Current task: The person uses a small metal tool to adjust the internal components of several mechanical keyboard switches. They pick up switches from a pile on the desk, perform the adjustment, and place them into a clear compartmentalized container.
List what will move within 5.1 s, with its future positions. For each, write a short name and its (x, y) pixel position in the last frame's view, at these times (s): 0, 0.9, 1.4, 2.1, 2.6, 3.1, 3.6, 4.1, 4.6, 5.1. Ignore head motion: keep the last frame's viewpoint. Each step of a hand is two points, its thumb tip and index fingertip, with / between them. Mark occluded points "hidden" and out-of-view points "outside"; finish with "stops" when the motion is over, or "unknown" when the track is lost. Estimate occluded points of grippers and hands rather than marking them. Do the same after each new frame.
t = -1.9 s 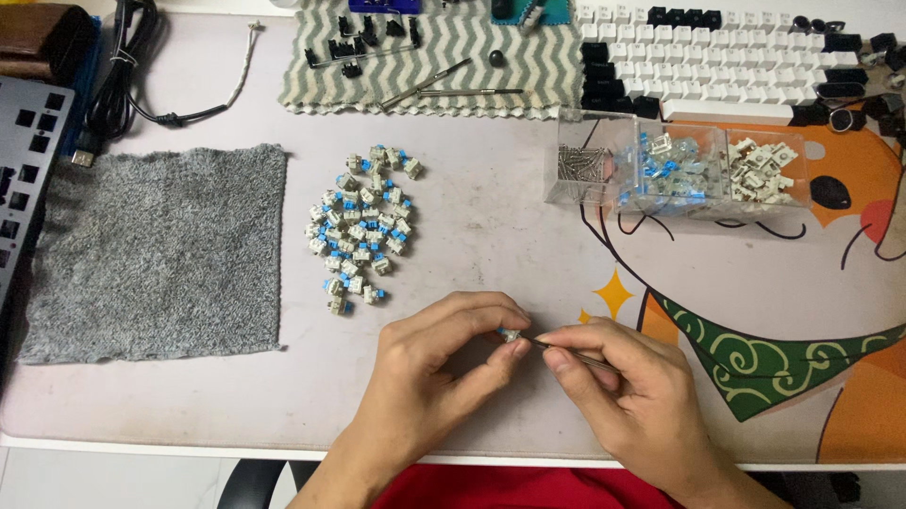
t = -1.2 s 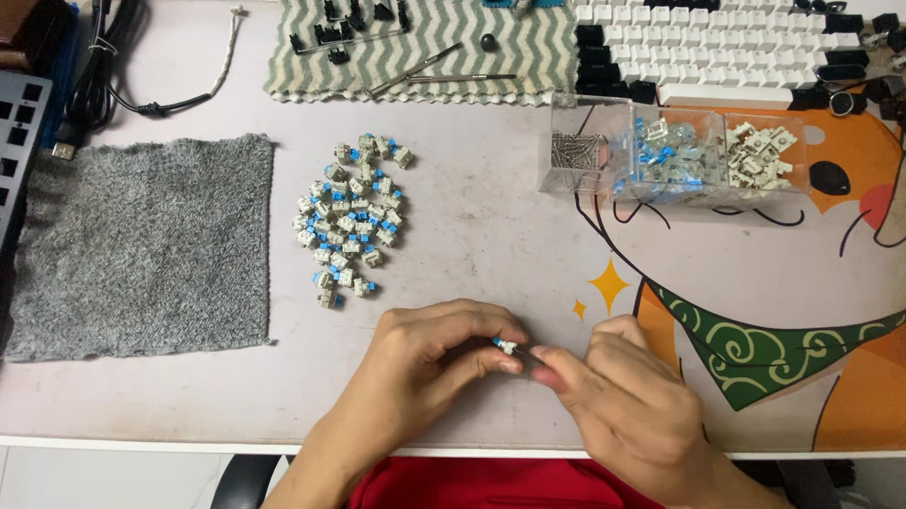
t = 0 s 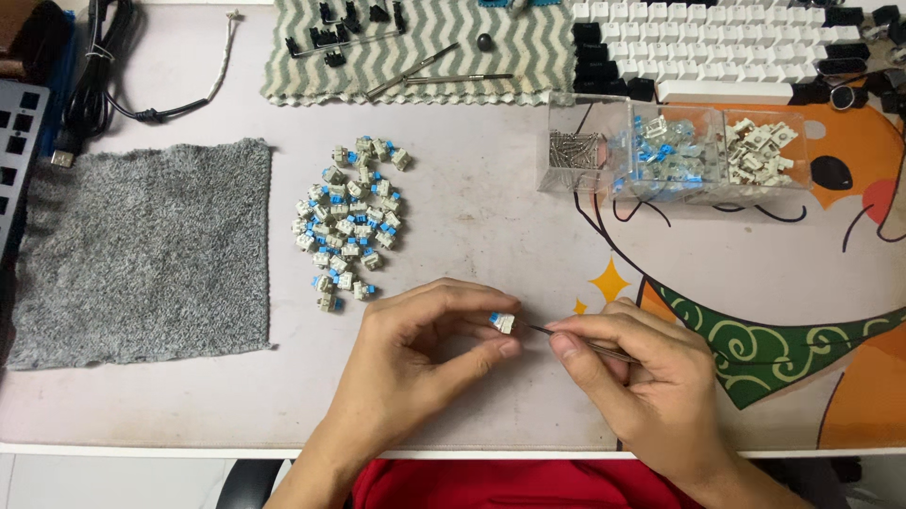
small metal screwdriver: (595, 348) (590, 351) (588, 355) (579, 360) (580, 365) (580, 366) (576, 363) (545, 361) stops
keyboard switch with blue stem: (503, 322) (516, 337) (513, 338) (510, 345) (511, 350) (511, 351) (511, 354) (507, 350) stops
left hand: (513, 348)/(515, 313) (523, 352)/(522, 329) (519, 356)/(516, 334) (519, 357)/(525, 341) (520, 362)/(523, 346) (520, 362)/(523, 346) (517, 361)/(526, 349) (521, 372)/(519, 347) (518, 361)/(524, 337) (518, 367)/(524, 346)
right hand: (558, 340)/(549, 333) (552, 347)/(547, 336) (553, 342)/(540, 331) (540, 351)/(531, 338) (541, 351)/(533, 336) (541, 354)/(534, 340) (537, 361)/(534, 349) (560, 359)/(566, 396) (560, 364)/(559, 396) (552, 362)/(559, 383)

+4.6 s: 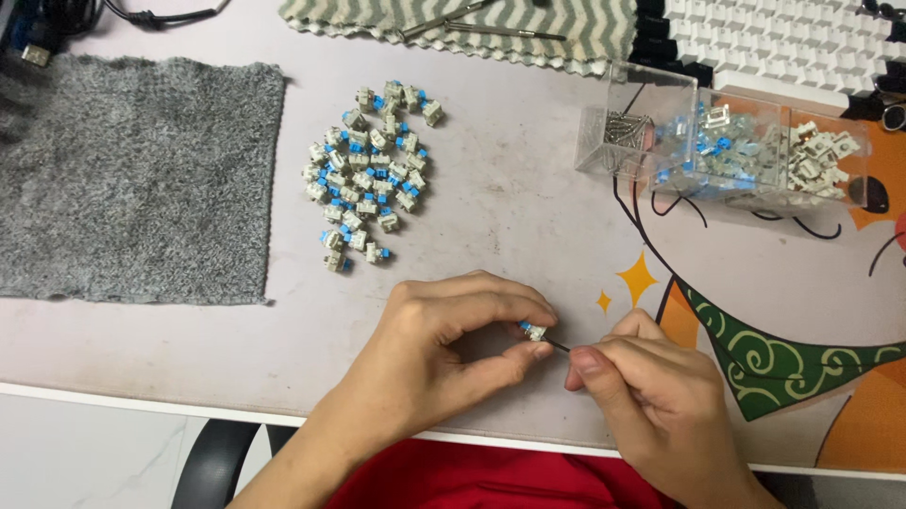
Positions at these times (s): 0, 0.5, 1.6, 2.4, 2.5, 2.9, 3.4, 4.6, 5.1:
small metal screwdriver: (563, 349) (564, 349) (615, 282) (768, 117) (767, 116) (846, 139) outside outside (819, 223)
keyboard switch with blue stem: (534, 331) (533, 335) (570, 307) (561, 282) (560, 278) (556, 266) (575, 245) hidden hidden
left hand: (547, 351)/(556, 326) (549, 358)/(554, 336) (586, 340)/(591, 306) (557, 283)/(563, 258) (554, 279)/(563, 257) (541, 267)/(563, 248) (571, 258)/(580, 234) (809, 116)/(840, 73) (451, 144)/(457, 119)
right hand: (582, 358)/(572, 390) (575, 356)/(576, 377) (584, 301)/(575, 294) (718, 111)/(714, 93) (715, 103)/(706, 77) outside (840, 159)/(858, 139) (895, 142)/(886, 132) unknown

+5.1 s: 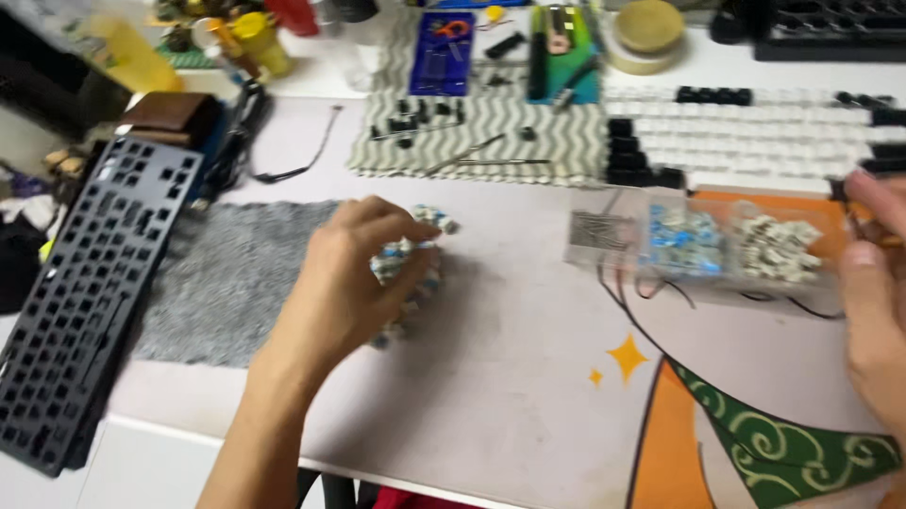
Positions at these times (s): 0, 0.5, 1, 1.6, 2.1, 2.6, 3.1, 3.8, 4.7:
small metal screwdriver: (759, 310) (659, 347) (571, 381) (609, 391) (593, 424) (591, 431) (580, 438) (606, 420) (593, 433)
keyboard switch with blue stem: hidden hidden hidden (516, 357) (513, 390) (517, 404) (518, 413) hidden (518, 406)
left hand: (438, 257)/(442, 239) (425, 299)/(415, 290) (422, 311)/(427, 298) (517, 380)/(511, 350) (521, 410)/(525, 385) (522, 419)/(530, 397) (521, 425)/(532, 409) (517, 417)/(524, 397) (528, 427)/(533, 402)

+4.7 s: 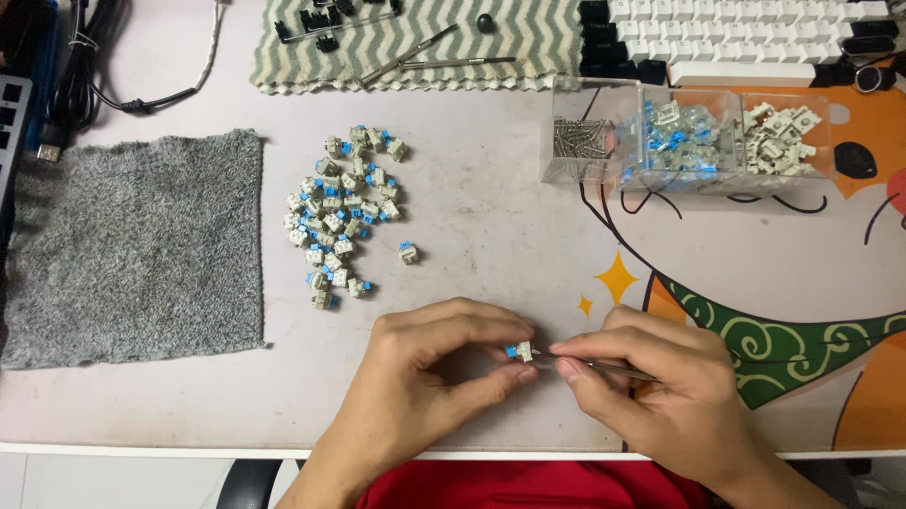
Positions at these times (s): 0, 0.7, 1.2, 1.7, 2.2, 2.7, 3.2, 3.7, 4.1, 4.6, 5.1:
small metal screwdriver: (602, 366) (592, 375) (582, 378) (581, 376) (580, 377) (597, 362) (559, 331) (576, 355) (597, 351) (619, 304) (638, 262)
keyboard switch with blue stem: (520, 351) (517, 358) (513, 348) (516, 348) (514, 349) (526, 355) (546, 343) (555, 354) (575, 344) (612, 328) (594, 295)
left hand: (533, 373)/(537, 344) (524, 368)/(535, 359) (525, 361)/(526, 341) (528, 359)/(528, 339) (528, 360)/(529, 340) (527, 366)/(536, 344) (536, 363)/(553, 330) (573, 376)/(576, 362) (593, 370)/(595, 353) (606, 344)/(627, 320) (601, 313)/(614, 289)
right hand: (563, 365)/(553, 351) (549, 367)/(557, 363) (544, 359)/(556, 370) (545, 355)/(556, 368) (547, 356)/(558, 372) (558, 360)/(565, 378) (563, 335)/(607, 356) (584, 353)/(641, 379) (607, 356)/(631, 357) (611, 321)/(659, 350) (635, 291)/(628, 290)

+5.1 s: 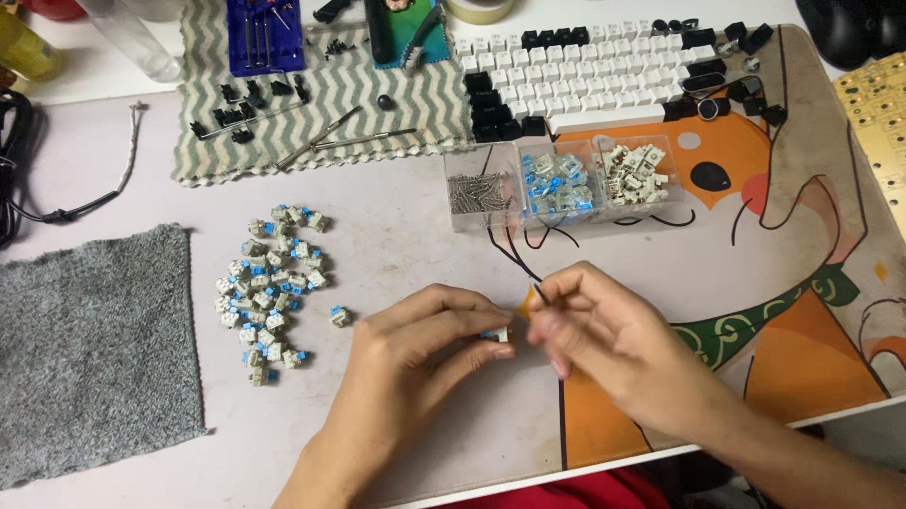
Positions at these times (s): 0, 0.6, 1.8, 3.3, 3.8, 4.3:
small metal screwdriver: (541, 296) (560, 301) (754, 105) (738, 151) (737, 147) (670, 222)
keyboard switch with blue stem: (497, 335) (495, 333) (457, 273) hidden hidden hidden
keyboard switch with blue stem: (340, 315) (340, 315) (340, 315) (340, 315) (340, 315) (381, 337)
left hand: (504, 351)/(513, 326) (499, 353)/(494, 331) (449, 290)/(460, 264) (589, 185)/(611, 175) (593, 226)/(617, 183) (324, 290)/(330, 265)
right hand: (542, 322)/(538, 321) (537, 335)/(523, 321) (691, 109)/(689, 90) (704, 133)/(691, 114) (710, 131)/(694, 116) (660, 214)/(649, 175)

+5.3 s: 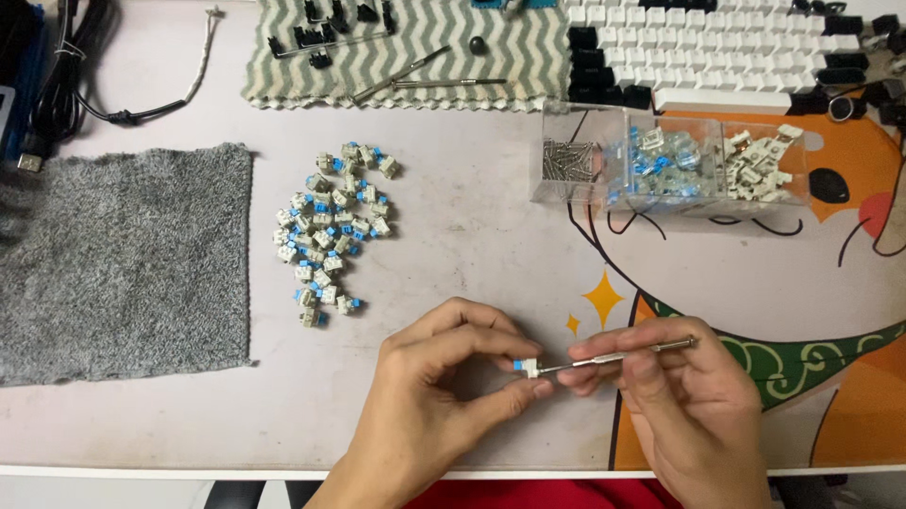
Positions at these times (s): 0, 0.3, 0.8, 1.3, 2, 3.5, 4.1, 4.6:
left hand: (546, 381)/(539, 357) (542, 373)/(528, 353) (542, 377)/(532, 359) (544, 385)/(535, 359) (539, 372)/(537, 354) (548, 379)/(540, 355) (542, 367)/(538, 348) (539, 358)/(535, 344)
right hand: (640, 354)/(622, 351) (634, 355)/(616, 344) (633, 355)/(610, 346) (617, 357)/(608, 349) (629, 345)/(619, 342) (631, 351)/(621, 345) (610, 367)/(609, 361) (609, 361)/(608, 355)

